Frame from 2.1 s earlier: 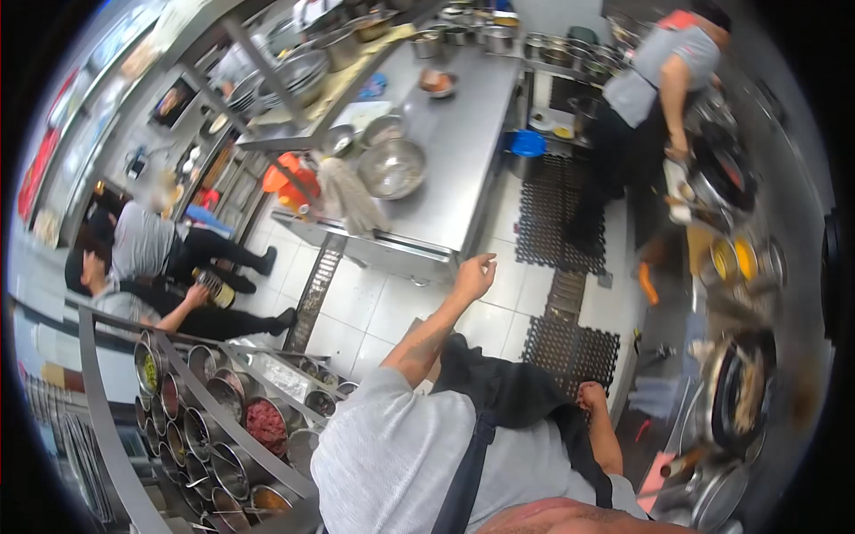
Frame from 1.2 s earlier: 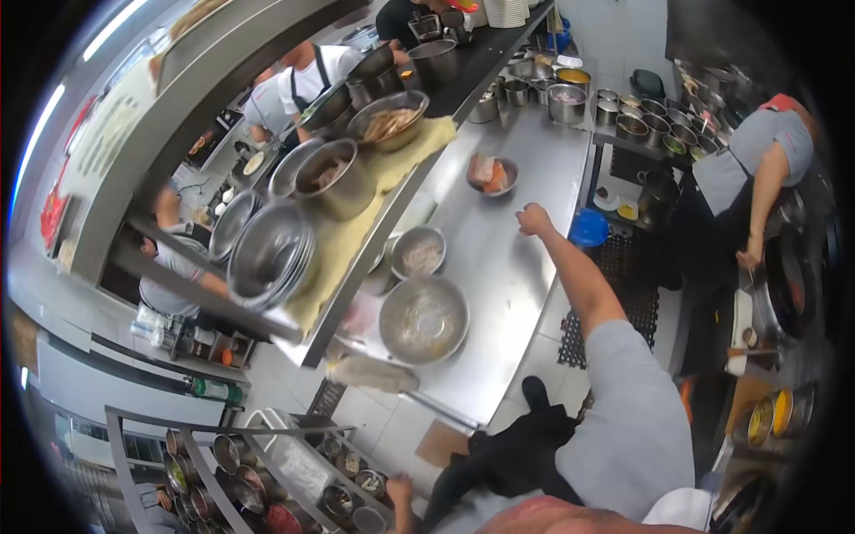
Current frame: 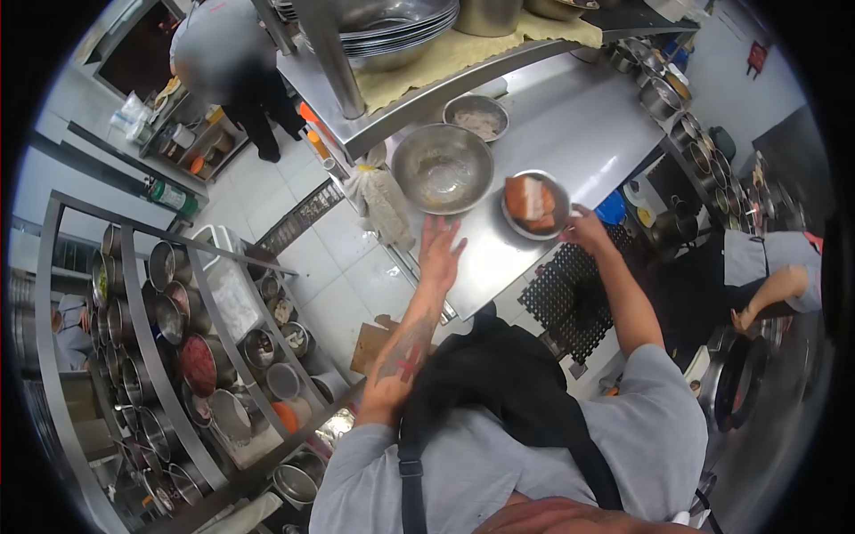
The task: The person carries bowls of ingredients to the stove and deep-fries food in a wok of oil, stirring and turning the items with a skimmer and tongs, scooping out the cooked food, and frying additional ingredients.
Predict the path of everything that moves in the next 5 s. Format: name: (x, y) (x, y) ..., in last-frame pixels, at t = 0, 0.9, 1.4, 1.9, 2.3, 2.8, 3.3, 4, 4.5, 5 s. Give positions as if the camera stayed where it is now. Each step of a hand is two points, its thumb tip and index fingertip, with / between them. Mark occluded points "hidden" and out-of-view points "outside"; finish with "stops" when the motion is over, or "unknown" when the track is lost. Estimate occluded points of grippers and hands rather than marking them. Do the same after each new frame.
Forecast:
steel bowl of salmon pieces: (536, 204) (455, 246) (455, 246) (455, 246) (455, 246) (455, 246) hidden hidden hidden hidden
steel bowl of pale chopped food: (476, 119) (488, 130) (506, 199) (506, 199) (506, 199) (506, 199) hidden hidden hidden hidden
wire mesh skimmer: hidden hidden hidden outside outside outside outside (633, 531) outside outside
left hand: (437, 227)/(440, 216) (417, 284)/(427, 278) (413, 278)/(426, 278) (448, 345)/(453, 352) (542, 432)/(538, 432) (529, 520)/(536, 517) outside outside/(631, 533) outside outside
right hand: (564, 221)/(568, 207) (507, 140)/(505, 145) (549, 251)/(542, 250) (512, 460)/(507, 459) (531, 524)/(523, 523) (533, 523)/(531, 515) (450, 521)/(446, 520) (432, 510)/(430, 508) (470, 521)/(471, 517) (498, 525)/(501, 524)

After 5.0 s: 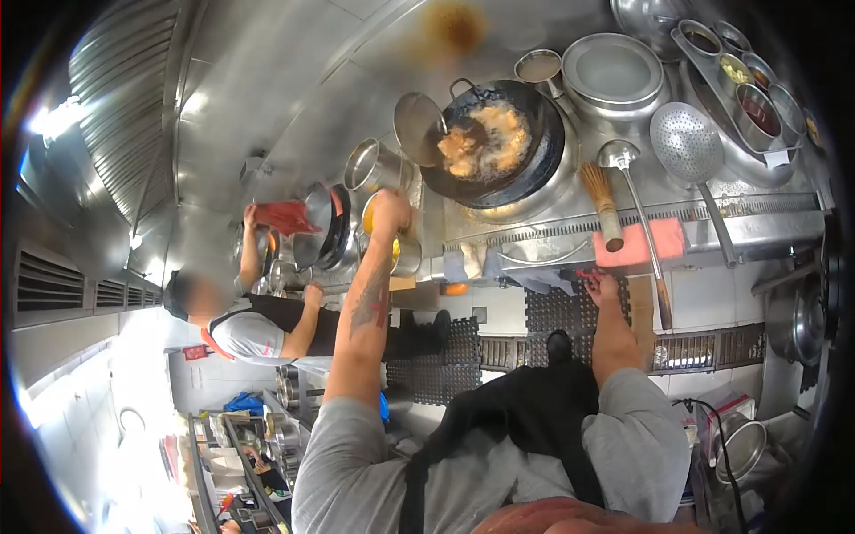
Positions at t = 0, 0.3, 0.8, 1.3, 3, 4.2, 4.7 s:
wire mesh skimmer: (421, 129) (424, 121) (449, 120) (413, 111) (499, 146) (458, 118) (471, 145)
left hand: (402, 192)/(400, 199) (400, 195)/(404, 202) (419, 205)/(429, 205) (435, 226)/(442, 218) (534, 330)/(532, 331) (493, 416)/(491, 412) (577, 320)/(571, 303)
right hand: (598, 273)/(596, 268) (619, 319)/(618, 319) (667, 398)/(665, 399) (544, 311)/(550, 312) (531, 184)/(535, 193) (511, 135)/(516, 138) (553, 322)/(565, 300)

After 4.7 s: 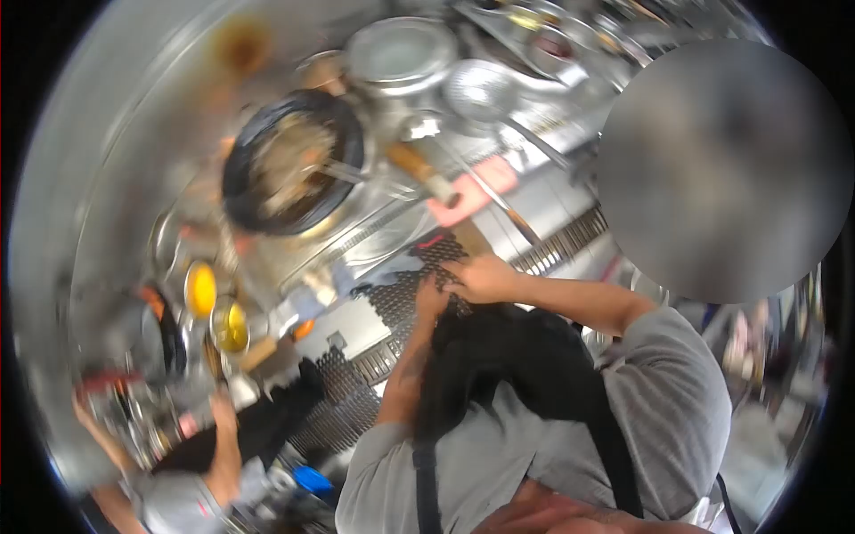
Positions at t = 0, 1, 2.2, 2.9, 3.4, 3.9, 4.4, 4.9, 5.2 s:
blue-gray cloth: (398, 292) (398, 292) (398, 292) (398, 292) (398, 292) (398, 292) (398, 292) (395, 267) (393, 277)
left hand: (449, 284)/(433, 274) (597, 257)/(587, 252) (608, 211)/(599, 207) (617, 217)/(608, 212) (611, 219)/(605, 216) (602, 224)/(595, 223) (583, 255)/(575, 255) (403, 263)/(392, 264) (415, 289)/(417, 289)
right hand: (452, 291)/(449, 267) (682, 370)/(689, 370) unknown

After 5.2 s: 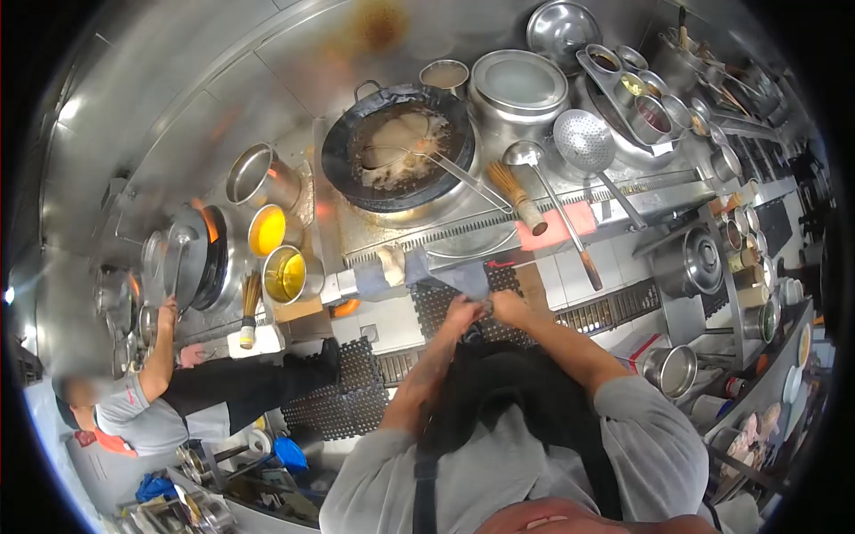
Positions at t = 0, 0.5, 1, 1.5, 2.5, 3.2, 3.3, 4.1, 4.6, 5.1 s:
blue-gray cloth: (464, 280) (482, 301) (502, 277) (494, 278) (459, 274) stops
wire mesh skimmer: (401, 140) (401, 140) (401, 140) (401, 140) (401, 140) (379, 123) (383, 127) (425, 136) (336, 116) (382, 138)
long steel ladle with wooden grip: (522, 154) (522, 154) (522, 154) (522, 154) (522, 154) (523, 154) (522, 153) (523, 153) (524, 153) (514, 101)
left hand: (479, 297)/(481, 298) (481, 272)/(480, 276) (532, 260)/(531, 263) (544, 265)/(539, 268) (507, 192)/(493, 197) (391, 238)/(391, 240) (396, 237)/(394, 237) (380, 202)/(377, 196) (342, 185)/(333, 188) (362, 203)/(371, 205)
right hand: (494, 305)/(493, 289) (551, 324)/(554, 324) (623, 366)/(608, 372) (622, 357)/(619, 351) (624, 349)/(623, 345) (586, 268)/(595, 255) (579, 268)/(587, 257) (579, 272)/(588, 259) (579, 266)/(586, 258) (576, 253)/(575, 253)

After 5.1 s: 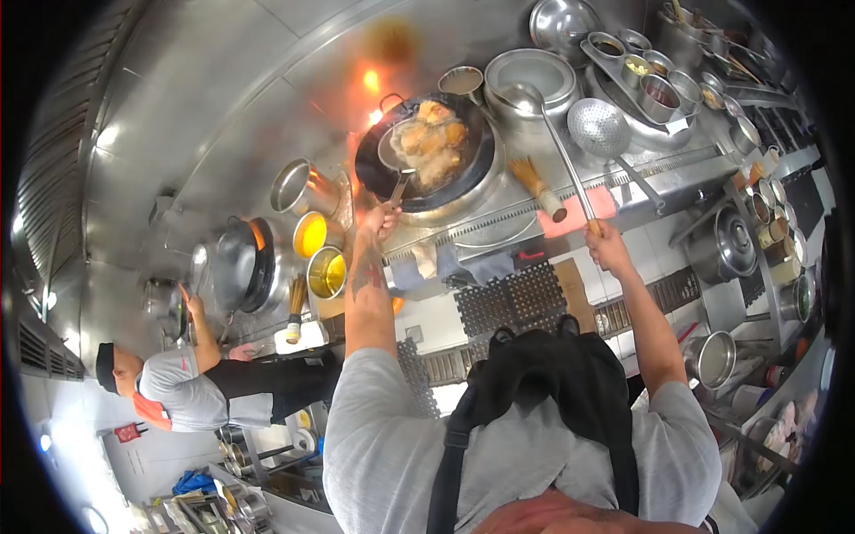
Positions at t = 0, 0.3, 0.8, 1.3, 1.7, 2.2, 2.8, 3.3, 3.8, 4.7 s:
wire mesh skimmer: (409, 146) (400, 133) (385, 127) (369, 163) (414, 169) (425, 158) (433, 160) (420, 150) (406, 140) (418, 138)
long steel ladle with wooden grip: (522, 97) (481, 93) (447, 90) (424, 89) (429, 118) (426, 116) (450, 112) (425, 129) (450, 99) (544, 143)
left hand: (391, 203)/(399, 205) (372, 200)/(377, 204) (362, 197)/(361, 199) (347, 204)/(345, 217) (353, 211)/(357, 214) (388, 208)/(398, 211) (400, 208)/(410, 208) (413, 201)/(417, 200) (401, 207)/(405, 202) (424, 218)/(428, 220)
right hand: (589, 231)/(589, 233) (561, 197)/(565, 204) (538, 166)/(543, 165) (513, 137)/(516, 136) (515, 173)/(516, 172) (508, 194)/(513, 188) (505, 213)/(509, 214) (491, 183)/(492, 178) (585, 205)/(584, 192) (610, 250)/(613, 238)

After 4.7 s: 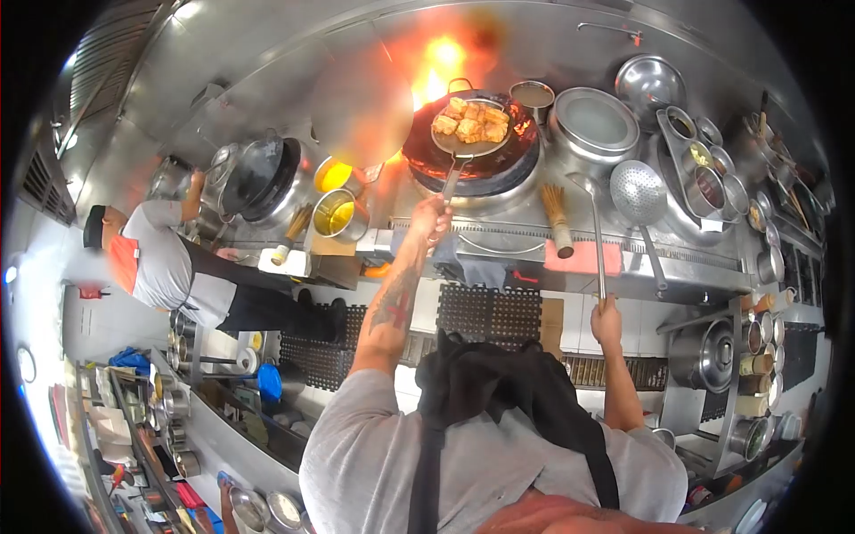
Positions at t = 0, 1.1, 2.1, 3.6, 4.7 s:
wire mesh skimmer: (469, 127) (317, 112) (309, 102) outside (295, 437)
left hand: (442, 200)/(444, 203) (299, 153)/(308, 152) (297, 157)/(306, 158) outside (299, 528)/(306, 529)
right hand: (597, 304)/(605, 295) (476, 281)/(487, 266) (492, 286)/(495, 273) (388, 444)/(383, 438) (346, 450)/(349, 454)

